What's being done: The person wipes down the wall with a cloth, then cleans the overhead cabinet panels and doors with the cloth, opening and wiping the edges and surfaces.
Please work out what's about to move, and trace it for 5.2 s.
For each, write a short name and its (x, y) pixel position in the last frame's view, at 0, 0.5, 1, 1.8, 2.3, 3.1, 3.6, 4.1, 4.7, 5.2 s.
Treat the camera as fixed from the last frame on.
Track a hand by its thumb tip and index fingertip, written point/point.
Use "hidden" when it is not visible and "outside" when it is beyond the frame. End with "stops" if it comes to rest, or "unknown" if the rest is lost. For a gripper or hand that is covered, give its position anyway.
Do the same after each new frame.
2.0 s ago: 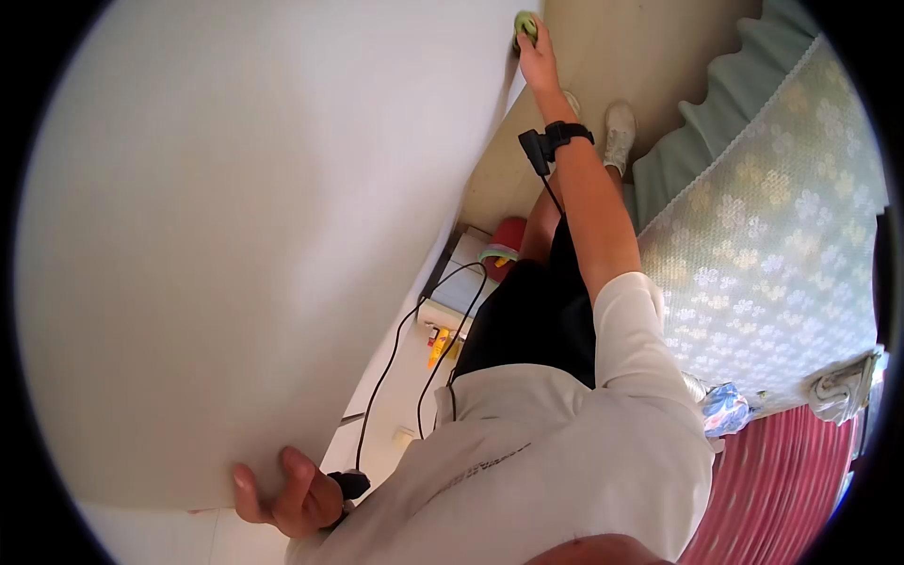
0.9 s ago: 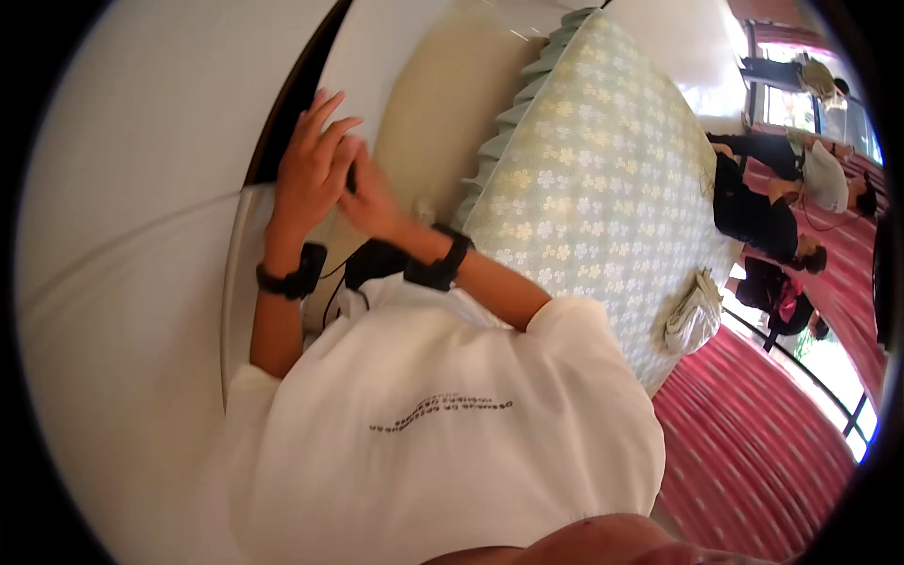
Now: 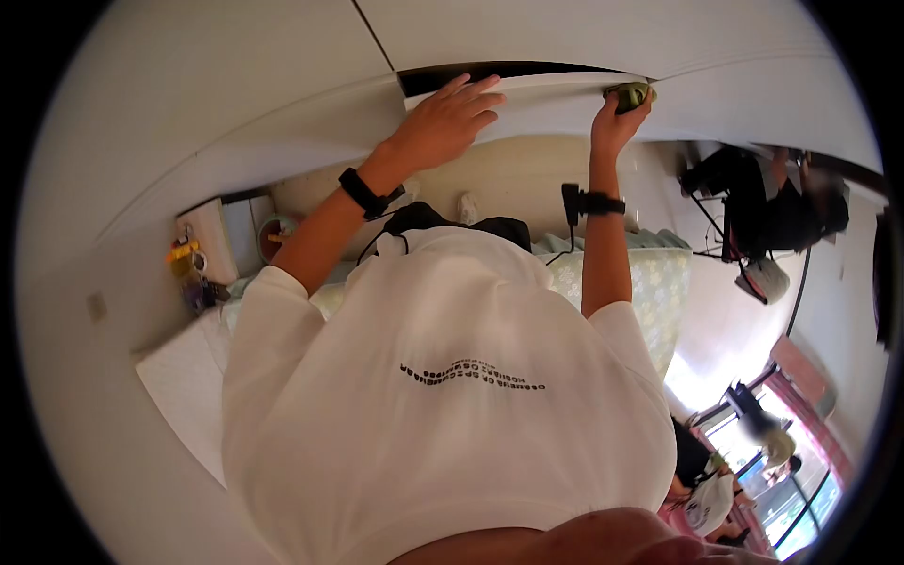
green cleaning cloth: (629, 96) (617, 87) (431, 89) (249, 317) (226, 367) (152, 430) (75, 450) hidden hidden hidden
white cabinet door: (534, 107) (517, 124) (506, 140) hidden hidden hidden hidden hidden hidden hidden
left hand: (474, 125)/(491, 117) (451, 133)/(463, 118) (443, 146)/(429, 116) (287, 319)/(217, 324) (263, 376)/(252, 380) (175, 417)/(168, 424) (151, 435)/(145, 450) (144, 463)/(145, 473) (157, 439)/(164, 445) (158, 440)/(161, 440)
right hand: (615, 93)/(648, 88) (599, 93)/(629, 73) (412, 112)/(428, 70) (304, 308)/(271, 324) (199, 355)/(182, 366) (133, 445)/(142, 443) unknown

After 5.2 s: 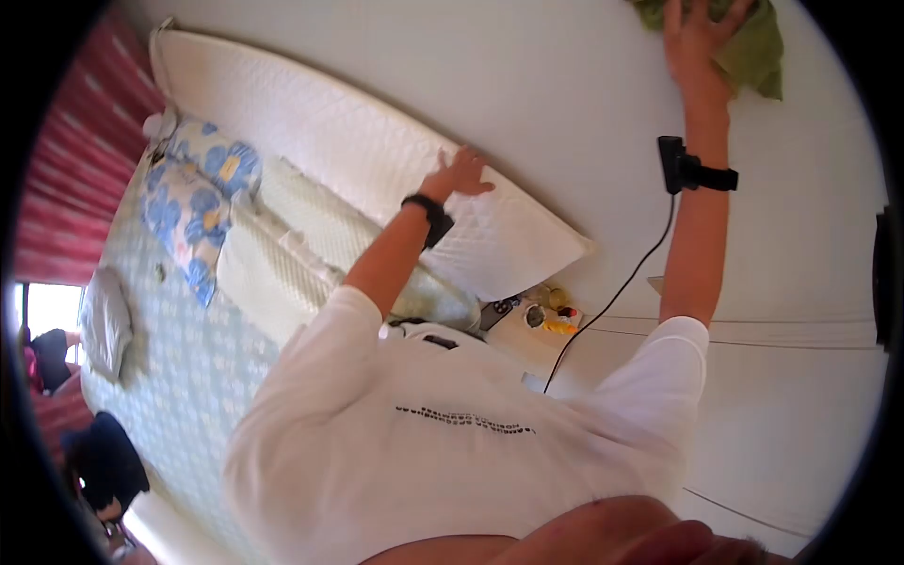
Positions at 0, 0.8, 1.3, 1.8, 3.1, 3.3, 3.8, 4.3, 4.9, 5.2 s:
green cleaning cloth: (734, 40) (620, 58) (444, 73) (538, 14) (517, 100) (486, 126) (359, 53) outside (629, 112) outside
left hand: (496, 184)/(486, 162) (563, 67)/(577, 37) (450, 78)/(441, 44) (553, 12)/outside (549, 100)/(523, 77) (496, 110)/(479, 113) (371, 42)/(360, 48) outside (599, 130)/(621, 134) outside
right hand: (675, 1)/outside (617, 80)/(602, 42) (725, 58)/(740, 27) (718, 51)/(734, 22) (734, 66)/(754, 40) (714, 57)/(739, 27) (720, 59)/(736, 32) (719, 59)/(732, 30) (833, 176)/(855, 168) (845, 245)/(864, 245)

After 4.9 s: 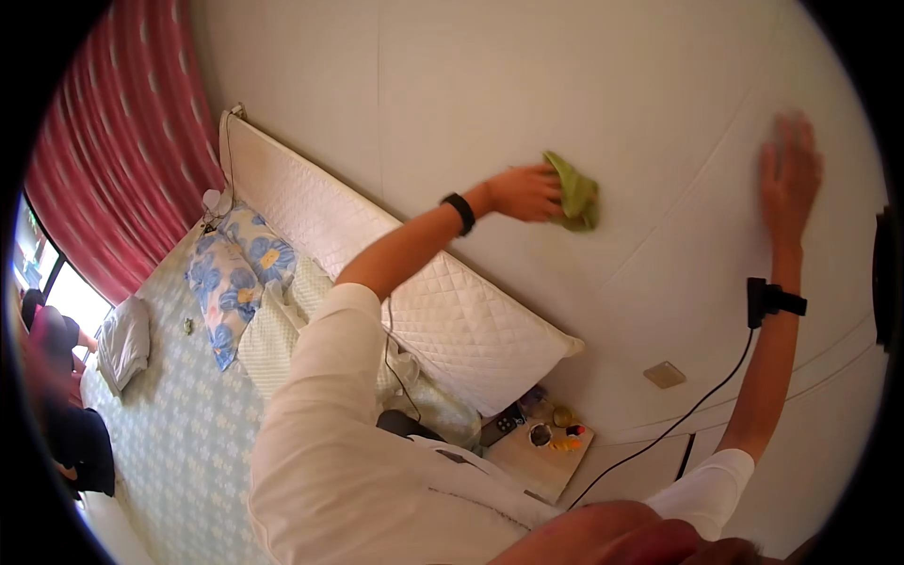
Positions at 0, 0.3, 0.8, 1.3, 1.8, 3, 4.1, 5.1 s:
green cleaning cloth: (573, 192) (414, 79) (674, 144) (706, 190) (523, 149) (788, 275) (818, 283) (803, 347)
left hand: (550, 216)/(571, 215) (439, 76)/(422, 58) (669, 161)/(678, 131) (698, 194)/(707, 162) (510, 123)/(508, 122) (657, 224)/(670, 153) (642, 234)/(668, 161) (643, 230)/(664, 165)
right hand: (768, 144)/(780, 113) (827, 219)/(845, 200) (826, 226)/(843, 209) (826, 226)/(844, 210) (814, 220)/(837, 203) (786, 300)/(790, 279) (814, 279)/(831, 284) (794, 346)/(809, 344)

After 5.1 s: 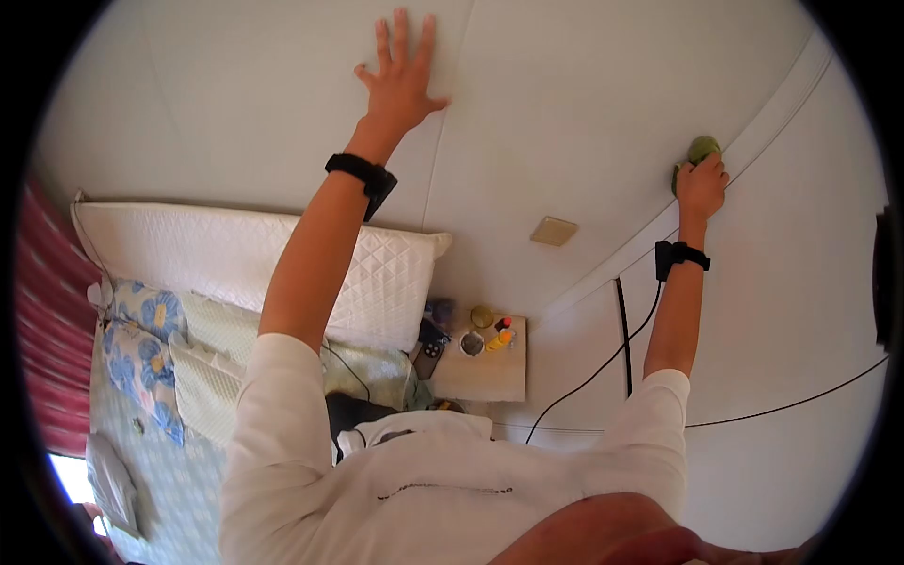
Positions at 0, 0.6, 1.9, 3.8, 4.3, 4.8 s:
green cleaning cloth: (699, 155) (521, 68) (568, 108) hidden hidden hidden
right hand: (687, 157)/(705, 151) (512, 97)/(524, 77) (565, 110)/(594, 106) unknown

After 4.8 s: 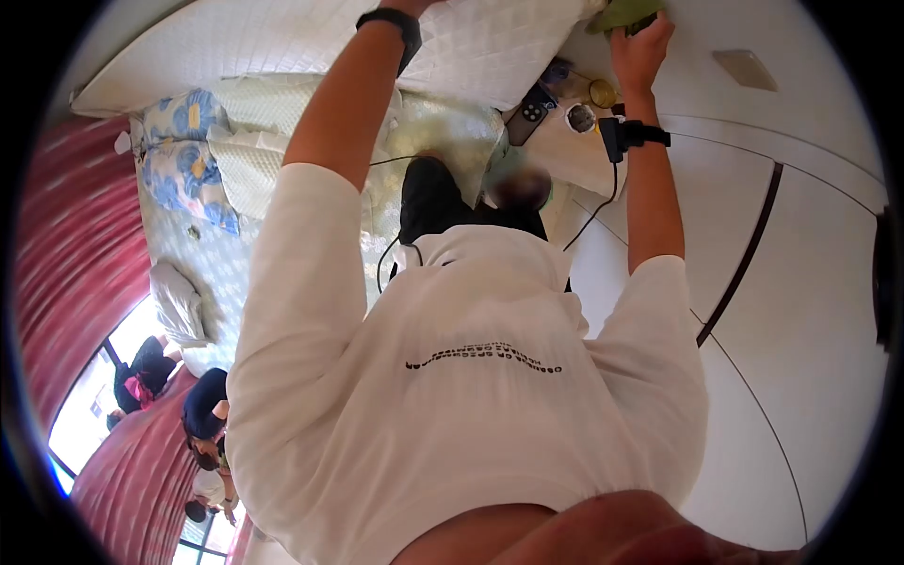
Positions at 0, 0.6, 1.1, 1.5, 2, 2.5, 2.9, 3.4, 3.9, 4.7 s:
green cleaning cloth: hidden (648, 75) (663, 66) (658, 45) (636, 187) (712, 150) (753, 144) (811, 102) (752, 7) (683, 99)

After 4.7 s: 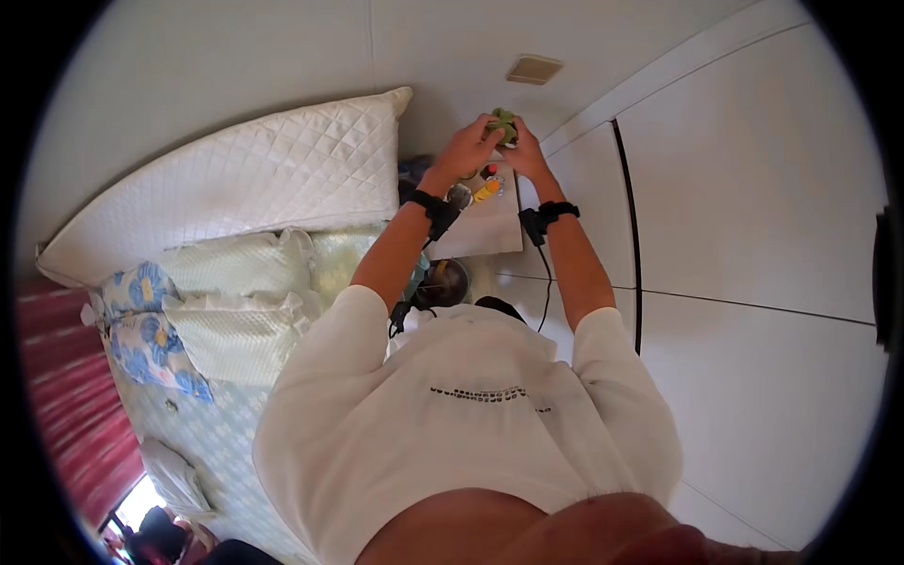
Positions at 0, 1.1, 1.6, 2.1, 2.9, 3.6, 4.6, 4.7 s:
green cleaning cloth: (501, 129) (550, 95) (554, 70) (569, 32) outside (426, 99) (527, 240) (533, 249)
left hand: (502, 138)/(496, 122) (397, 118)/(371, 94) (392, 114)/(369, 91) (393, 113)/(369, 92) (395, 114)/(373, 91) (401, 113)/(381, 101) unknown
right hand: (495, 142)/(501, 117) (554, 103)/(561, 97) (575, 78)/(582, 63) (585, 38)/(601, 30) (442, 2)/outside (423, 115)/(411, 106) unknown

